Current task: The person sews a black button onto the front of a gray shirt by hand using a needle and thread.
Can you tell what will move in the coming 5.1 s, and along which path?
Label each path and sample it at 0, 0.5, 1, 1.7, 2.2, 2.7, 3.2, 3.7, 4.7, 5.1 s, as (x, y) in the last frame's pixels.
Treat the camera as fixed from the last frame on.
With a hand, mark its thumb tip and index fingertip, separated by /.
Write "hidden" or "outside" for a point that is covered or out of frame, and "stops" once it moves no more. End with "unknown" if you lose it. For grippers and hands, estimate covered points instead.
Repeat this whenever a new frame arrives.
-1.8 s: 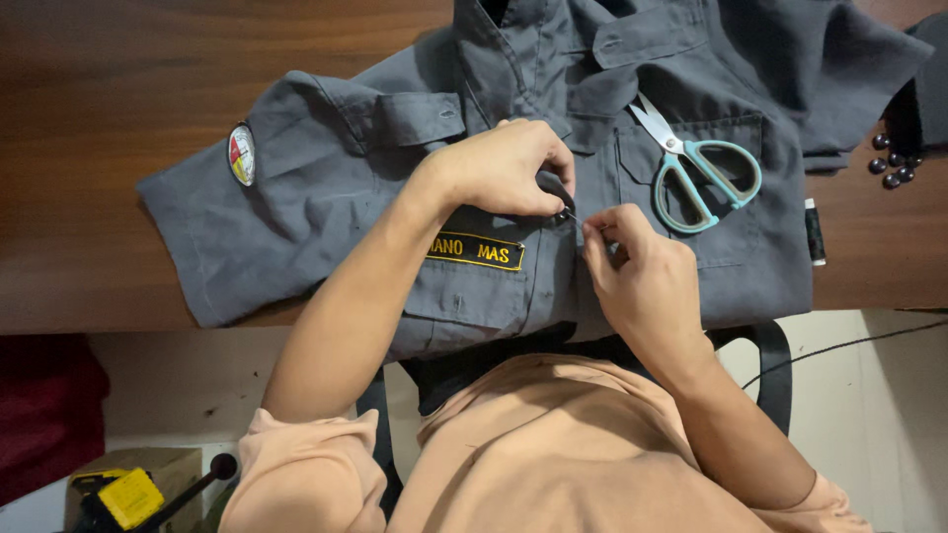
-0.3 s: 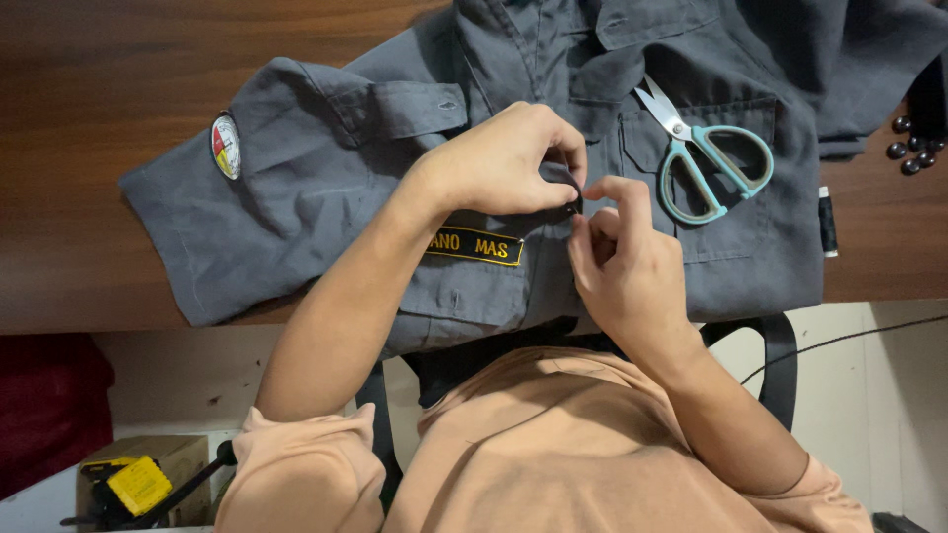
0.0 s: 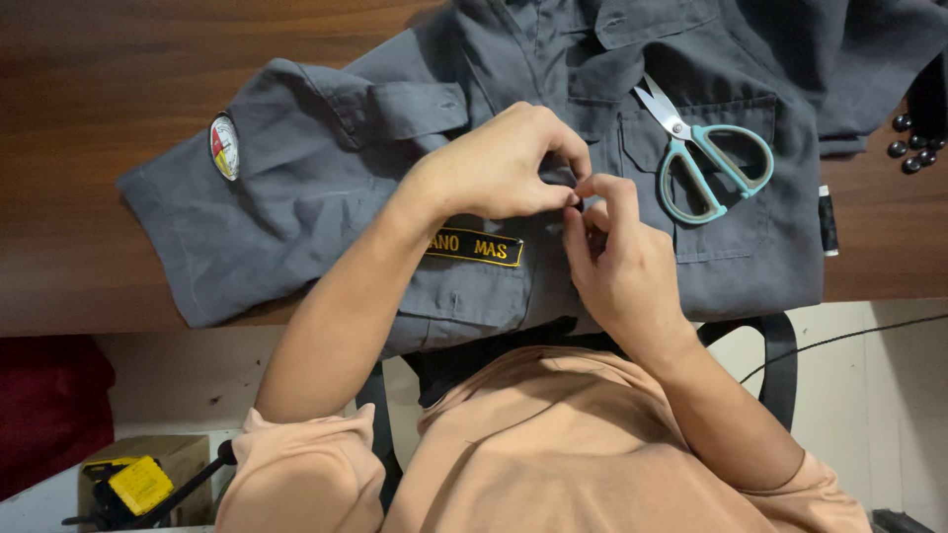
black button: (576, 204) (571, 215) (565, 227) (563, 221) (557, 219) (557, 202) (558, 203) (559, 207) (552, 217) hidden
sewing needle with thread: (571, 217) (566, 222) (575, 221) (670, 170) (650, 191) (649, 195) (644, 192) (635, 188) (601, 200) (589, 213)
left hand: (563, 197)/(576, 181) (564, 209)/(575, 192) (555, 214)/(581, 208) (556, 215)/(562, 205) (558, 216)/(560, 204) (558, 188)/(561, 180) (559, 190)/(561, 182) (555, 197)/(560, 189) (538, 217)/(549, 196) (541, 203)/(557, 186)
right hand: (565, 213)/(586, 184) (549, 233)/(598, 217) (584, 213)/(570, 215) (695, 167)/(679, 177) (664, 177)/(656, 185) (662, 179)/(660, 186) (655, 176)/(654, 184) (648, 179)/(646, 183) (613, 193)/(611, 192) (605, 207)/(600, 206)

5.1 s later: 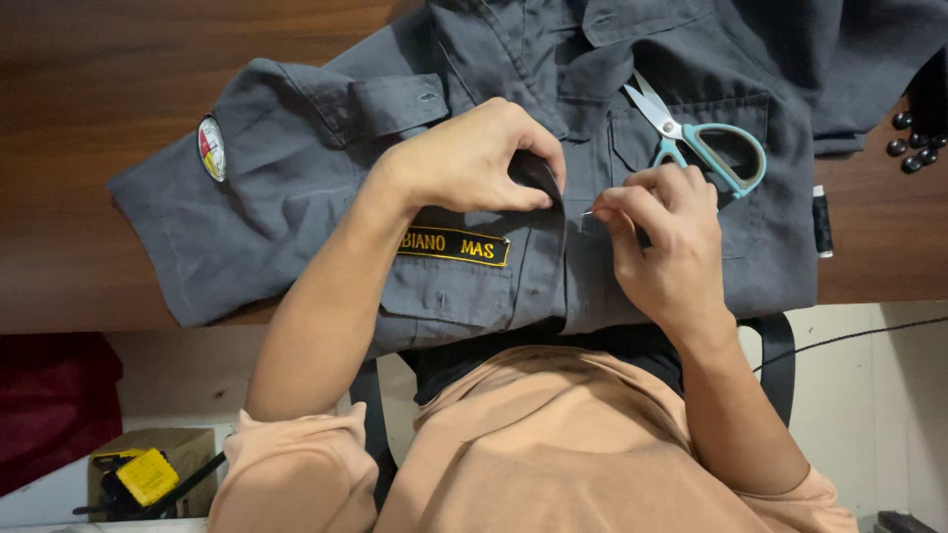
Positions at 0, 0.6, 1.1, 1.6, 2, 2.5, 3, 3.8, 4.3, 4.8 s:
sewing needle with thread: (588, 213) (575, 210) (575, 209) (576, 210) (576, 210) hidden hidden hidden (647, 212) (616, 250)
left hand: (540, 203)/(556, 187) (547, 211)/(564, 197) (547, 213)/(566, 199) (547, 213)/(567, 198) (547, 213)/(566, 198) (550, 214)/(567, 199) (555, 213)/(567, 180) (556, 204)/(562, 164) (551, 205)/(553, 168) (552, 208)/(551, 172)
right hand: (605, 208)/(599, 207) (585, 208)/(580, 203) (591, 209)/(583, 202) (591, 206)/(583, 202) (591, 205)/(583, 200) (588, 208)/(583, 203) (588, 206)/(588, 184) (560, 225)/(567, 201) (650, 212)/(657, 206) (621, 235)/(623, 236)

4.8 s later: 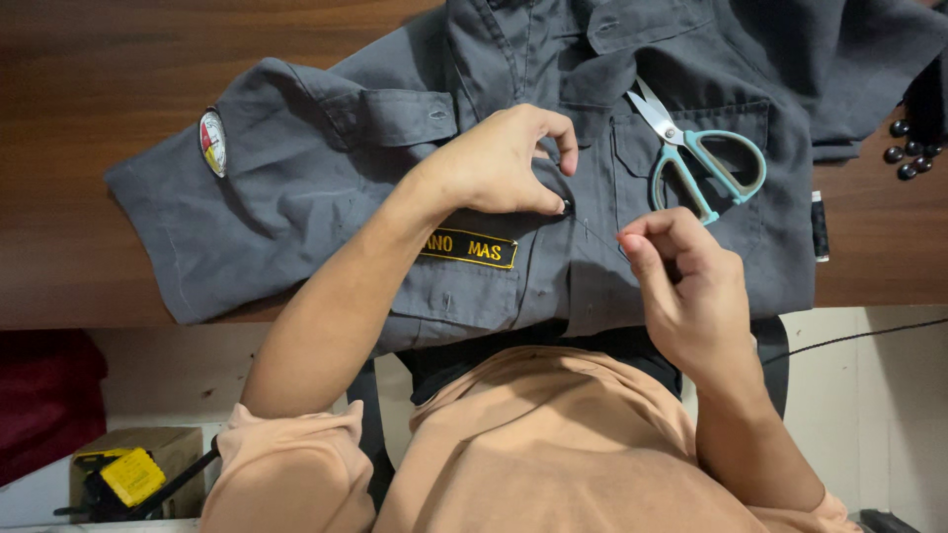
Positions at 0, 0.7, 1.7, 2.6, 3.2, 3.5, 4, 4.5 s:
sewing needle with thread: (624, 252) (628, 254) (580, 218) (575, 226) (572, 231) (670, 180) (677, 189) (681, 200)
left hand: (557, 208)/(557, 172) (559, 209)/(558, 176) (564, 211)/(567, 192) (557, 214)/(573, 198) (546, 237)/(573, 226) (554, 224)/(566, 211) (557, 206)/(570, 196) (560, 207)/(568, 196)
right hand: (629, 236)/(630, 237) (632, 236)/(637, 236) (587, 224)/(590, 209) (563, 235)/(598, 222) (582, 229)/(574, 230) (685, 188)/(675, 192) (695, 190)/(688, 196) (699, 197)/(691, 203)

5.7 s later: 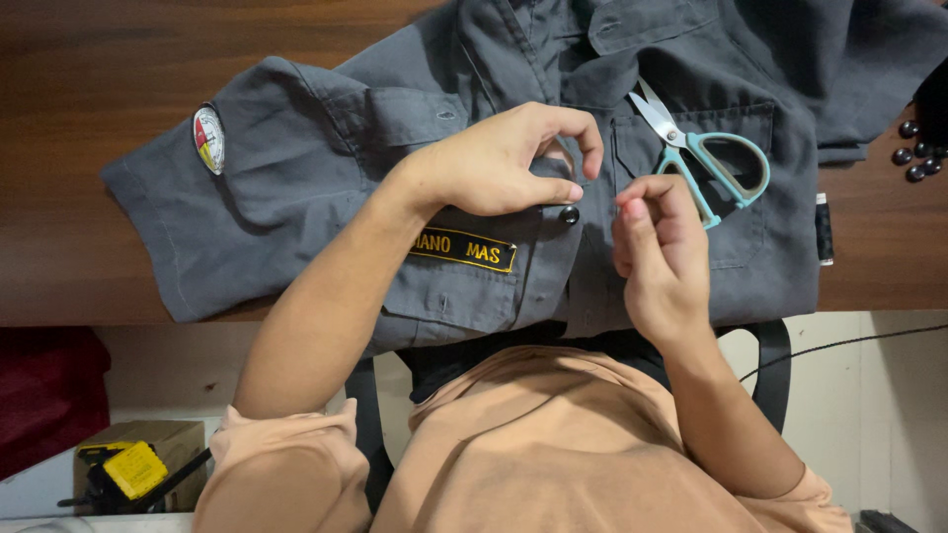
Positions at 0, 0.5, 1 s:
sewing needle with thread: (621, 206) (602, 217) (609, 211)
left hand: (578, 203)/(588, 178) (578, 200)/(587, 170) (546, 244)/(578, 204)
right hand: (633, 202)/(625, 204) (612, 210)/(610, 214) (620, 208)/(613, 206)

